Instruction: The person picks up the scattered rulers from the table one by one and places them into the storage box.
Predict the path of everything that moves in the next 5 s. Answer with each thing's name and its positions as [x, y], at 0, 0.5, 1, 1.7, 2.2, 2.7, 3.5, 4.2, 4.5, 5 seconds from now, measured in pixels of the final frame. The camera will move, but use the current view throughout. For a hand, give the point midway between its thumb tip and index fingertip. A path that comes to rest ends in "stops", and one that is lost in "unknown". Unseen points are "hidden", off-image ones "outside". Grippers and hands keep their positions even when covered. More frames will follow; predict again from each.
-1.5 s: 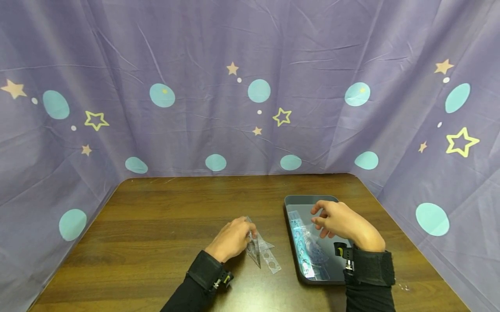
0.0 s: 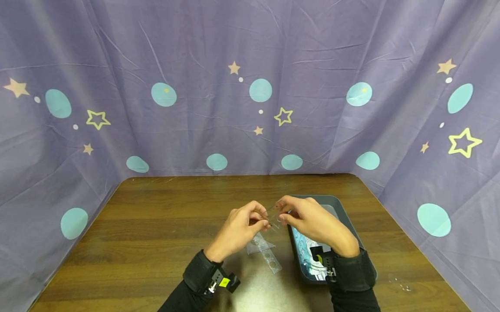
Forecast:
clear plastic set square: [273, 220] [276, 218] [291, 207] hidden hidden hidden hidden hidden hidden hidden
clear triangular ruler: [259, 246] [259, 246] [259, 246] [259, 246] [261, 245] [260, 242] [256, 236] [271, 227] [272, 229] [275, 233]
left hand: [272, 222] [273, 220] [266, 217] [255, 232] [259, 246] [260, 247] [264, 236] [273, 225] [275, 227] [279, 229]
right hand: [281, 215] [287, 214] [302, 211] [322, 221] [319, 222] [318, 221] [313, 222] [292, 223] [286, 222] [288, 225]

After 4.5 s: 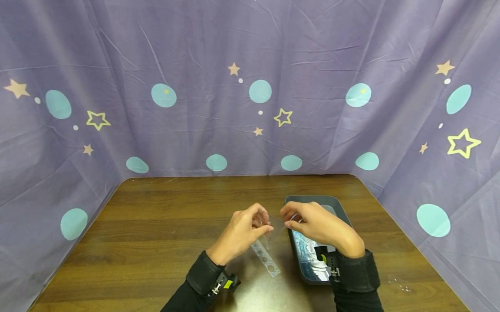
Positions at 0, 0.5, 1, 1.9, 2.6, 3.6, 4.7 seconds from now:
clear triangular ruler: [271, 230] [275, 233] [291, 220] hidden hidden hidden hidden
clear straight stencil ruler: [260, 250] [260, 250] [260, 250] [260, 250] [261, 249] [261, 240] [279, 242]
left hand: [275, 227] [279, 229] [274, 218] [262, 234] [279, 258] [281, 238] [276, 217]
right hand: [286, 222] [288, 226] [304, 214] [322, 222] [321, 222] [317, 221] [277, 234]

